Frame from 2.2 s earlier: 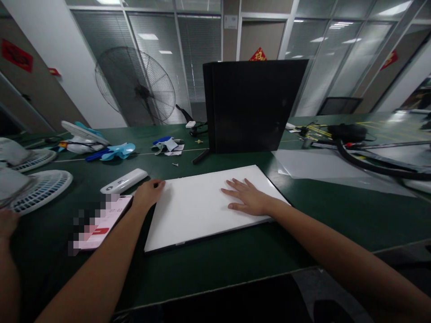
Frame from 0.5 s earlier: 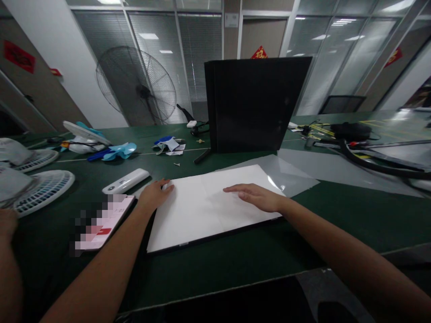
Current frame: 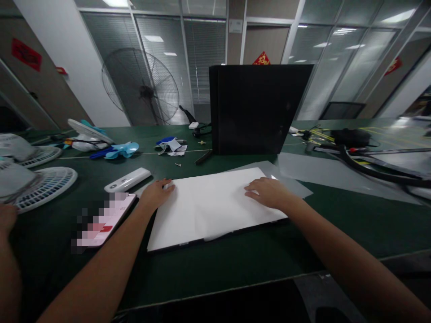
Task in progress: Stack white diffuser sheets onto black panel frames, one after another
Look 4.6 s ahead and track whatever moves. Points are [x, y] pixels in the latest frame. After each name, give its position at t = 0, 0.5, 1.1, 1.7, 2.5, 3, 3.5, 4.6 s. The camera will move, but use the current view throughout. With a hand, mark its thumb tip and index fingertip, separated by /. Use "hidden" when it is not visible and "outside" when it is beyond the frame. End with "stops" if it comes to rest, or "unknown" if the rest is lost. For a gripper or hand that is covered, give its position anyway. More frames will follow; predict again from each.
translucent diffuser sheet: [239, 193] [223, 204] [217, 203] [215, 206] [215, 206] [215, 206] hidden hidden
translucent diffuser sheet: [340, 173] [340, 173] [340, 173] [340, 173] [340, 173] [332, 181] [249, 183] [220, 203]
right hand: [246, 192]/[245, 189] [241, 198]/[236, 189] [231, 207]/[228, 190] [231, 211]/[227, 194] [289, 172]/[296, 169] [279, 168]/[284, 166] [227, 216]/[219, 198] [233, 203]/[231, 189]

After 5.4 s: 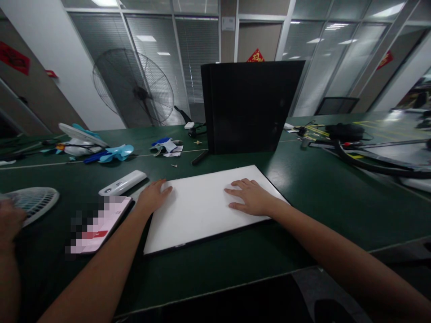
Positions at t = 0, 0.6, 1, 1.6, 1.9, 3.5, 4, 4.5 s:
black panel frame: [212, 206] [212, 206] [212, 206] [212, 206] [212, 206] [219, 192] [219, 192] [256, 198]
translucent diffuser sheet: [212, 205] [213, 206] [213, 206] [213, 206] [213, 206] [219, 190] [219, 191] [256, 197]
left hand: [169, 187]/[164, 181] [168, 188]/[164, 182] [168, 189]/[164, 182] [179, 188]/[175, 178] [180, 189]/[178, 179] unknown
right hand: [229, 205]/[225, 190] [229, 205]/[225, 191] [229, 206]/[225, 191] [224, 246]/[207, 220] [221, 241]/[208, 226] [230, 213]/[222, 209] [224, 212]/[220, 209] [260, 222]/[250, 217]

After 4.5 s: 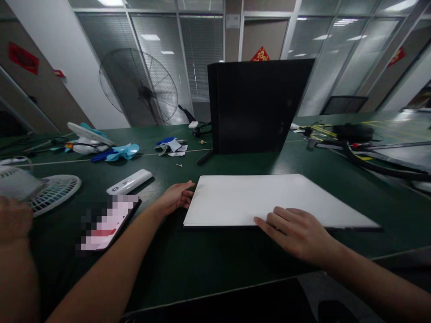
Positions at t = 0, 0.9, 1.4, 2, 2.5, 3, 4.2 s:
black panel frame: [264, 200] [319, 167] [353, 160] [351, 160] [365, 155] [311, 147] [222, 208]
translucent diffuser sheet: [264, 199] [311, 164] hidden hidden hidden hidden [344, 184]
right hand: [270, 224]/[259, 220] [339, 172]/[335, 170] [381, 148]/[380, 144] [368, 139]/[368, 142] [382, 122]/[381, 124] [346, 125]/[353, 119] [265, 172]/[267, 163]

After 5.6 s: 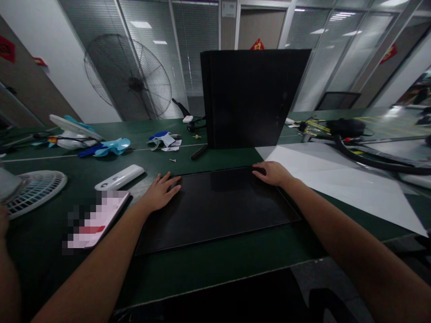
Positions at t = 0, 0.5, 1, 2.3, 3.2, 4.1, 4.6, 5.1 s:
translucent diffuser sheet: hidden hidden [337, 176] [337, 176] [322, 172] [220, 199] [217, 207] [213, 208]
translucent diffuser sheet: [337, 178] [337, 178] [310, 172] [216, 206] [216, 206] hidden hidden hidden
left hand: [180, 186]/[180, 178] [179, 186]/[179, 178] [177, 182]/[176, 178] [179, 188]/[171, 176] [178, 188]/[173, 177] [179, 185]/[169, 174] stops
right hand: [253, 172]/[252, 167] [275, 166]/[283, 161] [256, 169]/[258, 167] [234, 192]/[232, 187] [264, 166]/[268, 160] [240, 191]/[238, 182] [247, 173]/[245, 172] [274, 166]/[284, 161]

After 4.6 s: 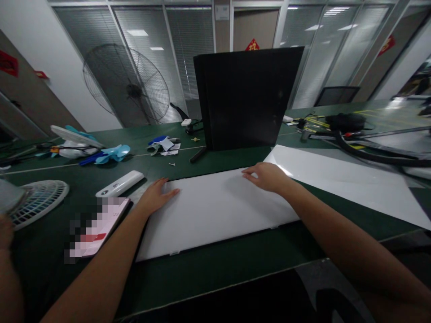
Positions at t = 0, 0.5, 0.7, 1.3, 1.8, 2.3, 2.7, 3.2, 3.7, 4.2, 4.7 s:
translucent diffuser sheet: [340, 178] [340, 178] [337, 177] [243, 177] [222, 202] [216, 208] [214, 208] [214, 211] [214, 211] [214, 211] hidden
glossy white sheet: [343, 179] [343, 179] [343, 179] [343, 179] [343, 179] [343, 179] [343, 179] [343, 179] [352, 181] [293, 176] [246, 194]
right hand: [245, 174]/[244, 173] [273, 166]/[284, 160] [276, 163]/[283, 159] [220, 220]/[205, 195] [219, 207]/[219, 193] [234, 199]/[228, 187] [229, 209]/[226, 192] [266, 165]/[271, 158] [278, 163]/[288, 161] [235, 185]/[239, 171] [230, 196]/[232, 184]

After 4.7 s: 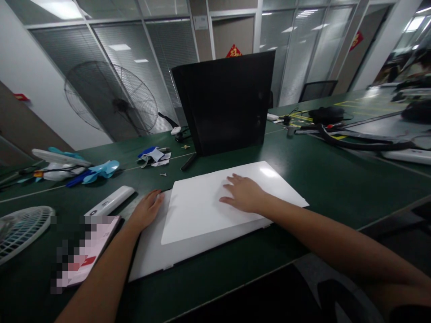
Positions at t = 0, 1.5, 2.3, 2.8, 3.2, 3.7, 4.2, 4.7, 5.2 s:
black panel frame: [207, 220] [207, 220] [206, 209] [207, 200] [209, 196] [289, 180] [316, 162] [313, 147] [322, 140]
glossy white sheet: [229, 199] [204, 214] [202, 207] [195, 201] [199, 197] [284, 178] hidden hidden hidden
right hand: [220, 201]/[223, 188] [210, 255]/[198, 250] [208, 243]/[205, 239] [211, 233]/[205, 231] [209, 221]/[203, 218] [298, 202]/[280, 191] [318, 150]/[314, 146] [317, 130]/[316, 126] [325, 117]/[325, 113]

